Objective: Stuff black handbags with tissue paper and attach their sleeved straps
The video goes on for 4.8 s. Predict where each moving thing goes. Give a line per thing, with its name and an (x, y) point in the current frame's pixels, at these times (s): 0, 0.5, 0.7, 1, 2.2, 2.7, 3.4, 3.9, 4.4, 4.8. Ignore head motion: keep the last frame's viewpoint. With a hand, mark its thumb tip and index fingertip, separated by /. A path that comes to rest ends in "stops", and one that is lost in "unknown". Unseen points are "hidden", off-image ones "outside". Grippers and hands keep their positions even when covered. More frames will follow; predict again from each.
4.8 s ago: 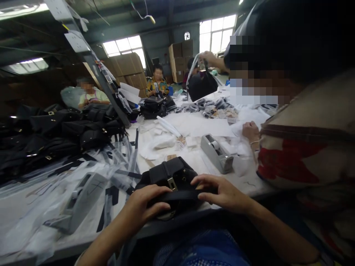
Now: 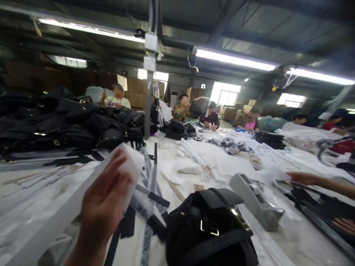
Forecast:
black handbag with gold clasp: (210, 231) (210, 231) (210, 231) (210, 231) (210, 231) (213, 230) (225, 240) (232, 244) (230, 248) (242, 254)
black leather strap: hidden (216, 261) outside outside outside outside outside outside outside outside
left hand: (136, 157)/(134, 148) (193, 183)/(187, 193) outside/(233, 253) outside outside (241, 211)/(232, 218) (253, 214)/(241, 223) (252, 221)/(244, 231) (252, 241)/(246, 227) (266, 242)/(257, 232)

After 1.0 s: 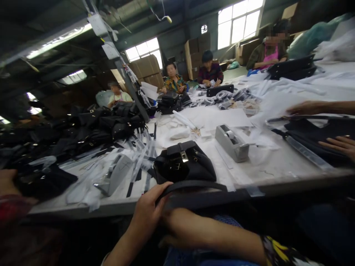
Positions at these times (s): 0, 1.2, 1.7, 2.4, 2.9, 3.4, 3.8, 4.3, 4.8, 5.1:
black handbag with gold clasp: (184, 166) (184, 166) (182, 168) (185, 171) (188, 173) (188, 175) (190, 175) (189, 175) stops
black leather strap: (180, 185) (191, 175) (168, 184) (173, 178) (176, 176) (178, 185) (179, 184) (201, 165) (202, 165) (198, 164)
left hand: (167, 194)/(172, 186) (183, 178)/(184, 180) (183, 152)/(182, 158) (195, 152)/(186, 159) (198, 156)/(192, 163) (198, 168)/(198, 162) (202, 166)/(201, 162) (197, 167)/(195, 162) (197, 167)/(195, 162) (197, 163)/(191, 161)
right hand: (162, 265)/(155, 255) (199, 170)/(200, 177) (191, 157)/(189, 148) (196, 158)/(197, 151) (196, 162)/(197, 154) (200, 163)/(196, 156) (204, 163)/(199, 155) (223, 168)/(217, 166) (220, 168)/(215, 164) (204, 167)/(205, 165)

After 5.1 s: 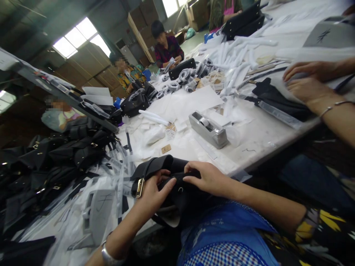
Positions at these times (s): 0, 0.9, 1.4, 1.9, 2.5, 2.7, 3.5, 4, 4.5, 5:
black handbag with gold clasp: (172, 190) (174, 188) (172, 190) (172, 190) (156, 199) stops
black leather strap: (179, 177) (179, 174) (178, 179) (175, 178) outside (14, 246) (38, 241) (49, 238) outside outside
left hand: (175, 180)/(171, 174) (182, 176)/(175, 179) (180, 180)/(177, 179) (174, 187)/(170, 174) outside outside (126, 155)/(124, 153) (49, 246)/(48, 240) outside outside
right hand: (186, 178)/(186, 175) (185, 176)/(188, 174) (186, 180)/(185, 174) (186, 176)/(185, 172) outside unknown

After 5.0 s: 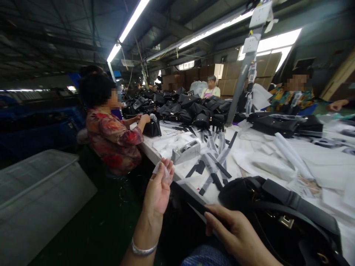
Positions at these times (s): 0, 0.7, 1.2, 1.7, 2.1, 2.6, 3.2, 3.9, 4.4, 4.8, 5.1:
black leather strap: (202, 209) (206, 201) (210, 184) (206, 181) (197, 176) (194, 166) (210, 168) (233, 140) (229, 151) (226, 150) (212, 130)
clear plastic strap sleeve: (165, 171) (173, 174) (171, 156) (177, 160) (152, 143) (145, 147) (174, 154) (210, 131) (212, 146) (226, 150) (238, 146)
left hand: (163, 165)/(163, 160) (175, 166)/(176, 162) (194, 166)/(197, 164) (169, 148)/(177, 145) (149, 133)/(151, 128) (154, 141)/(155, 139) (190, 151)/(196, 152) (226, 164)/(228, 152) (181, 129)/(181, 125) (214, 137)/(214, 132) unknown
right hand: (206, 214)/(205, 229) (201, 200)/(195, 194) (211, 185)/(211, 156) (209, 184)/(202, 186) (207, 185)/(200, 165) (205, 169)/(201, 153) (219, 174)/(213, 152) (226, 144)/(235, 151) (231, 152)/(232, 161) (223, 152)/(225, 161) (258, 168)/(260, 178)

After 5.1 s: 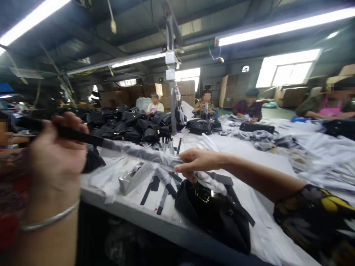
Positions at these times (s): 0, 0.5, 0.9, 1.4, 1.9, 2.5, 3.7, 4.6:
black handbag with gold clasp: (214, 211) (214, 211) (214, 211) (210, 214) (207, 219) (216, 207) (208, 211) (216, 220)
black leather strap: (139, 151) (165, 170) (188, 138) (236, 140) (250, 111) (294, 89) (201, 181) (217, 152)
clear plastic strap sleeve: (164, 159) (205, 167) (235, 184) (201, 162) (217, 147) (272, 130) (261, 229) (247, 204)
right hand: (177, 174)/(184, 179) (218, 158)/(215, 168) (190, 149)/(186, 154) (271, 95)/(267, 100) (293, 31)/(270, 37) (334, 28)/(295, 37) (202, 178)/(202, 192) (214, 144)/(199, 149)

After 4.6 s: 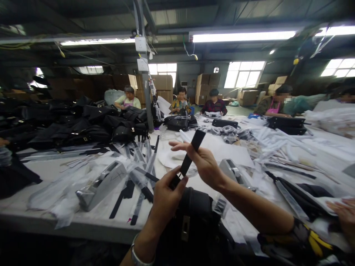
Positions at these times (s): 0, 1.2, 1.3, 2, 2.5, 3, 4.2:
black handbag with gold clasp: (191, 225) (192, 224) (192, 222) (196, 217) (192, 222) (191, 222) (184, 218)
black leather strap: (191, 151) (203, 172) (208, 169) (209, 171) (201, 176) (206, 173) (197, 168)
clear plastic strap sleeve: (220, 208) (213, 207) (212, 205) (212, 204) (208, 207) (209, 207) (206, 200)
left hand: (187, 177)/(185, 167) (193, 184)/(198, 173) (193, 184)/(197, 173) (190, 183)/(189, 179) (190, 181)/(188, 181) (191, 182)/(187, 185) (180, 184)/(177, 176)
right hand: (188, 145)/(172, 151) (202, 175)/(196, 170) (200, 177)/(194, 172) (206, 172)/(201, 172) (205, 172)/(203, 173) (206, 170)/(203, 171) (199, 161)/(208, 170)

